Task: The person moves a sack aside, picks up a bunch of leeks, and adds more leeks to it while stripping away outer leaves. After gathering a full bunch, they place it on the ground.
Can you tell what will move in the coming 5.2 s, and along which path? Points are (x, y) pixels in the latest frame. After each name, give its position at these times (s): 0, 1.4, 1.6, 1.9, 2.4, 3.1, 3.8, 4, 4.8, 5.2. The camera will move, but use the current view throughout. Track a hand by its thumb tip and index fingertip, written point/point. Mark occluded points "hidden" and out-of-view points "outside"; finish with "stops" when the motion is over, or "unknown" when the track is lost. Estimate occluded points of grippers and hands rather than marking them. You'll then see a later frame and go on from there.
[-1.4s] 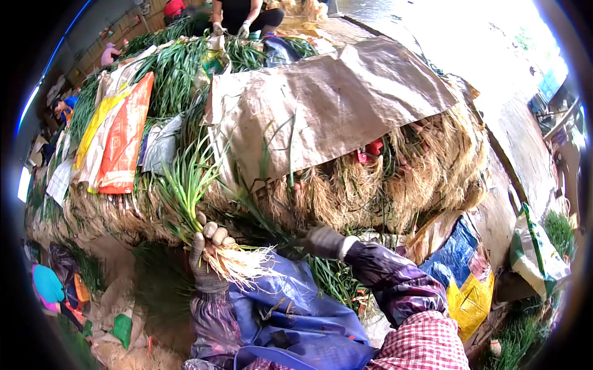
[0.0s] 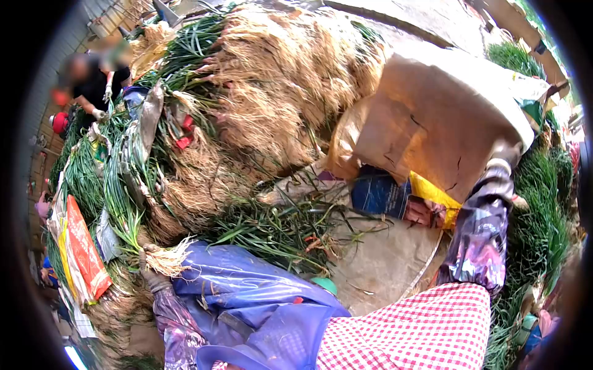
beige woven sack: (435, 125) (443, 102) (422, 141) (421, 158) (389, 166) hidden hidden hidden hidden hidden
bunch of cleaned leeks: (144, 245) (151, 253) (152, 253) (152, 253) (130, 273) (122, 328) (197, 324) (205, 323) (197, 322) (186, 330)
left hand: (140, 252)/(144, 242) (145, 251)/(153, 249) (146, 252)/(153, 250) (149, 251)/(154, 247) (124, 275)/(125, 268) (118, 326)/(116, 320) (206, 321)/(206, 318) (215, 316)/(216, 313) (209, 322)/(211, 330) (185, 323)/(185, 328)
right hand: (493, 141)/(492, 139) (523, 133)/(518, 128) (499, 190)/(501, 186) (453, 222)/(454, 219) (287, 208)/(283, 203) (146, 307)/(145, 305) (159, 271)/(162, 271) (160, 276)/(163, 275) (157, 276)/(159, 276) (145, 265)/(146, 264)

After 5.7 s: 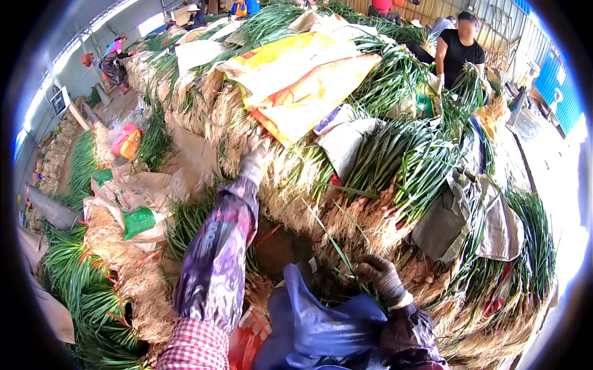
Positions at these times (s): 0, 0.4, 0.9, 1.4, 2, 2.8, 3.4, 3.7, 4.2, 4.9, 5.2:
orange woven sack: (315, 97) (321, 95) (329, 100) (361, 112) (371, 121) (383, 114) (466, 159) (467, 165) (462, 143) stops
yellow and white sack: (283, 65) (283, 65) (283, 65) (283, 65) (283, 65) (307, 75) (382, 102) (386, 105) (374, 95) (376, 97) (363, 89)
large bundle of untrimmed leeks: hidden hidden hidden hidden (261, 139) (277, 127) (311, 114) (306, 118) (289, 115) (302, 123) (297, 123)
left hand: (265, 142)/(257, 137) (309, 128)/(309, 124) (322, 155)/(315, 154) (372, 167)/(371, 164) (207, 117)/(196, 122) (231, 108)/(225, 109) (344, 179)/(345, 169) (340, 191)/(337, 181) (340, 217)/(328, 191) (258, 140)/(258, 153) (266, 141)/(267, 147)
right hand: (362, 265)/(357, 260) (351, 227)/(355, 214) (308, 166)/(323, 155) (338, 142)/(344, 142) (369, 155)/(366, 155) (379, 145)/(381, 142) (488, 219)/(490, 219) (479, 220)/(478, 222) (364, 158)/(361, 155) (388, 111)/(383, 125) (372, 83)/(388, 88)

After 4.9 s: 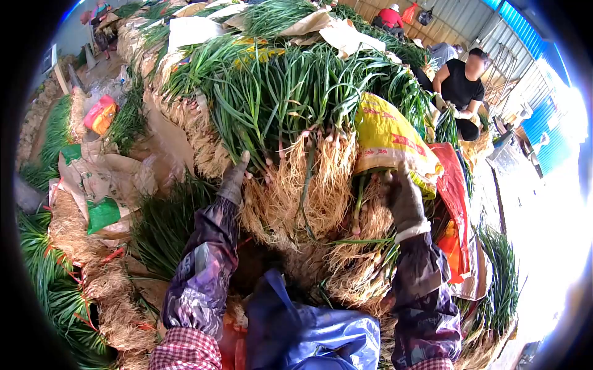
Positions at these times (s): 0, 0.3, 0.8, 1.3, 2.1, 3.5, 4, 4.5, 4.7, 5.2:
yellow and white sack: (394, 141) (381, 126) (373, 131) (449, 181) (488, 317) (471, 344) stops
large bundle of untrimmed leeks: (296, 139) (293, 141) (291, 139) (361, 175) (457, 273) (449, 297) (443, 296) stops
small bunch of leeks: hidden hidden hidden hidden hidden hidden (423, 306) outside outside outside
left hand: (246, 153)/(242, 164) (255, 154)/(253, 159) (265, 154)/(268, 152) (338, 186)/(332, 156) (413, 282)/(417, 250) (401, 281)/(398, 252) (382, 356)/(384, 334) outside outside outside
right hand: (404, 160)/(393, 171) (395, 124)/(407, 132) (349, 123)/(342, 122) (476, 241)/(464, 215) (479, 336)/(478, 328) (464, 344)/(471, 336) (401, 324)/(408, 321) outside outside (383, 361)/(378, 361)

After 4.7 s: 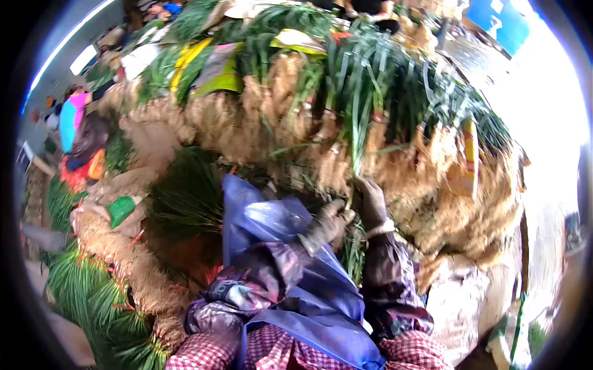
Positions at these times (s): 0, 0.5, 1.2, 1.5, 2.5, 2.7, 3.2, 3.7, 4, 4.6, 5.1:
small bunch of leeks: (353, 180) (359, 191) (297, 181) (299, 171) (307, 181) (305, 183) (317, 192) (309, 189) (292, 160) (312, 170) (320, 183)
left hand: (351, 211)/(352, 209) (349, 219)/(351, 233) (314, 184)/(323, 184) (321, 183)/(328, 182) (323, 183)/(325, 182) (320, 189)/(322, 193) (327, 203)/(329, 206) (306, 191)/(309, 213) (301, 163)/(324, 161) (323, 168)/(330, 175) (320, 185)/(330, 195)
right hand: (355, 182)/(350, 181) (371, 194)/(370, 200) (351, 143)/(357, 145) (327, 160)/(324, 161) (326, 177)/(329, 176) (347, 179)/(343, 182) (356, 206)/(357, 210) (333, 167)/(327, 172) (375, 116)/(384, 120) (351, 169)/(355, 163) (345, 152)/(343, 155)

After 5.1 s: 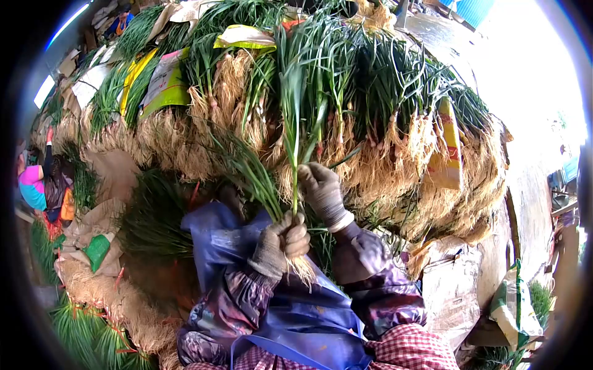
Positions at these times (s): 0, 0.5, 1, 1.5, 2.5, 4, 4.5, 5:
small bunch of leeks: (285, 208) (269, 190) (278, 195) (273, 203) (252, 190) (293, 200) (295, 217) (293, 221)
left hand: (285, 212)/(298, 223) (282, 185)/(297, 180) (296, 202)/(303, 205) (296, 208)/(296, 212) (259, 197)/(275, 195) (304, 206)/(310, 208) (315, 238)/(310, 229) (308, 232)/(304, 227)
right hand: (309, 165)/(308, 168) (330, 139)/(339, 141) (313, 175)/(313, 171) (317, 179)/(324, 170) (338, 232)/(343, 223) (367, 182)/(355, 188) (434, 183)/(431, 186) (325, 221)/(315, 204)

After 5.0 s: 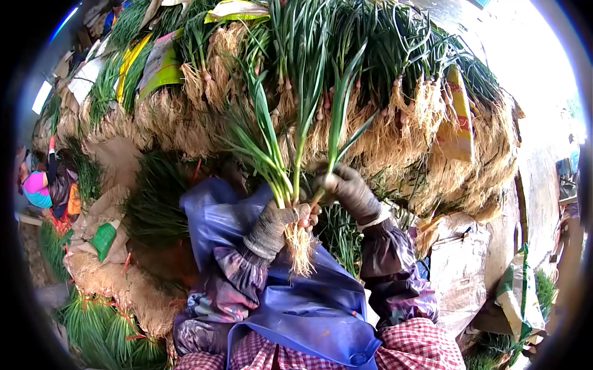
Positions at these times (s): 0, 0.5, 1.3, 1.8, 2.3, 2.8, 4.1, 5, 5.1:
small bunch of leeks: (289, 192) (286, 196) (281, 199) (194, 188) (225, 140) (255, 153) (261, 168) (262, 178) (270, 177)
left hand: (305, 204)/(301, 199) (300, 207)/(303, 207) (300, 210)/(304, 210) (196, 218)/(220, 168) (245, 143)/(240, 141) (277, 154)/(271, 149) (265, 174)/(281, 166) (270, 191)/(280, 191) (278, 194)/(291, 191)
right hand: (322, 191)/(314, 174) (314, 165)/(316, 171) (326, 204)/(323, 198) (322, 173)/(326, 163) (274, 92)/(286, 90) (278, 121)/(283, 122) (280, 123)/(267, 126) (301, 185)/(308, 183) (294, 175)/(300, 180)

